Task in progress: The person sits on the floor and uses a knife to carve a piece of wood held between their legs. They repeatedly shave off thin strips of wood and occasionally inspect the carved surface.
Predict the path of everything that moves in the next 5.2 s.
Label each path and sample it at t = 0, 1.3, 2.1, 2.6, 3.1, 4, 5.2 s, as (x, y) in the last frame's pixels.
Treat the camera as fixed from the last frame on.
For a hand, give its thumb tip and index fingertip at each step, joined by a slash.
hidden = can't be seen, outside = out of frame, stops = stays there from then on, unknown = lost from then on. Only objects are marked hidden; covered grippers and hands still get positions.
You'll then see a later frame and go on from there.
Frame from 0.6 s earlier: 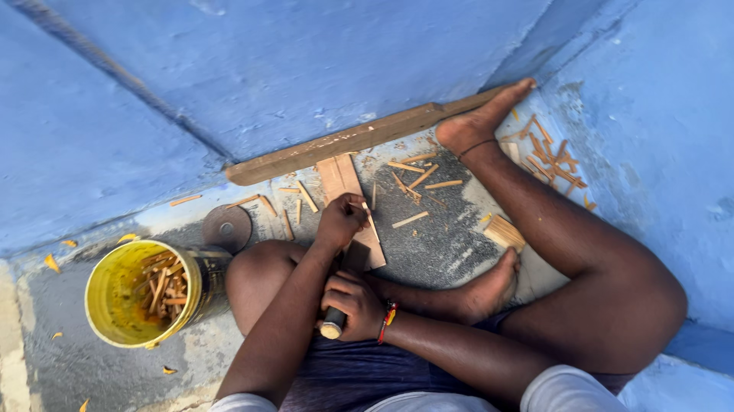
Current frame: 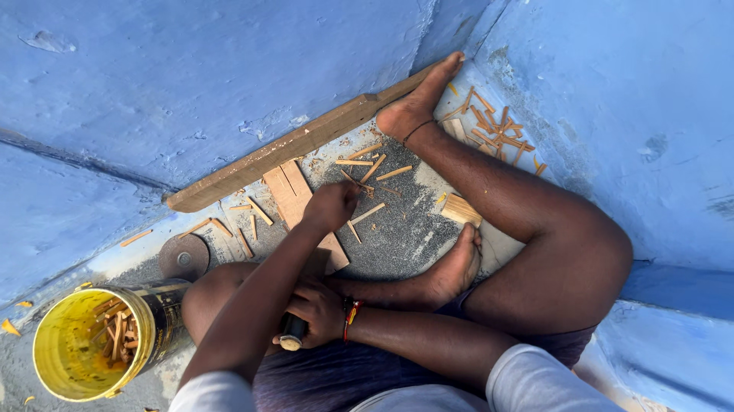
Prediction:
knife with dark handle and broad blade: (302, 307) (319, 276) hidden hidden (300, 321) (286, 304) (289, 302)
short wooden stick: (353, 162) (353, 171) (368, 166) (376, 163) (373, 163) (258, 197) (272, 194)
left hand: (353, 200)/(356, 195) (343, 169)/(347, 164) (355, 172)/(358, 154) (362, 171)/(363, 166) (370, 161)/(373, 155) (266, 194)/(265, 183) (287, 202)/(283, 200)
right hand: (278, 340)/(276, 311) (292, 344)/(283, 322) (285, 337)/(273, 310) (290, 345)/(276, 328) (284, 336)/(271, 312) (259, 346)/(268, 320) (266, 344)/(272, 319)

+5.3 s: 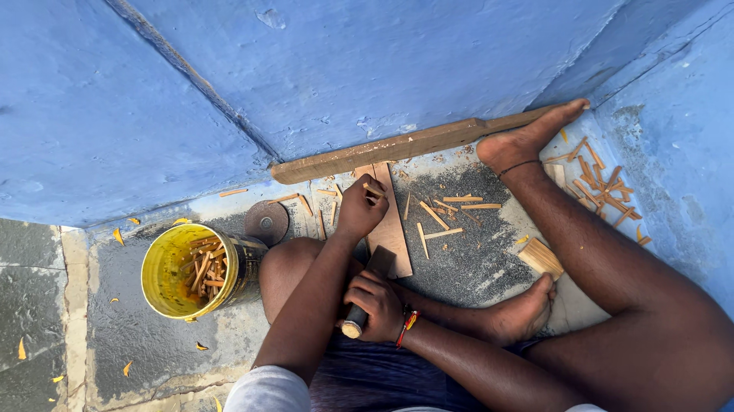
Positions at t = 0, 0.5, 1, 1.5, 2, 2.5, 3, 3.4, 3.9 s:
short wooden stick: (374, 189) (378, 180) (377, 178) (382, 197) (377, 190) (381, 199) (386, 205) (379, 196) (381, 197)
left hand: (383, 197)/(380, 191) (382, 198)/(373, 154) (378, 189)/(369, 162) (371, 182)/(372, 178) (370, 183)/(371, 188) (370, 185)/(371, 188) (376, 192)/(375, 192) stops

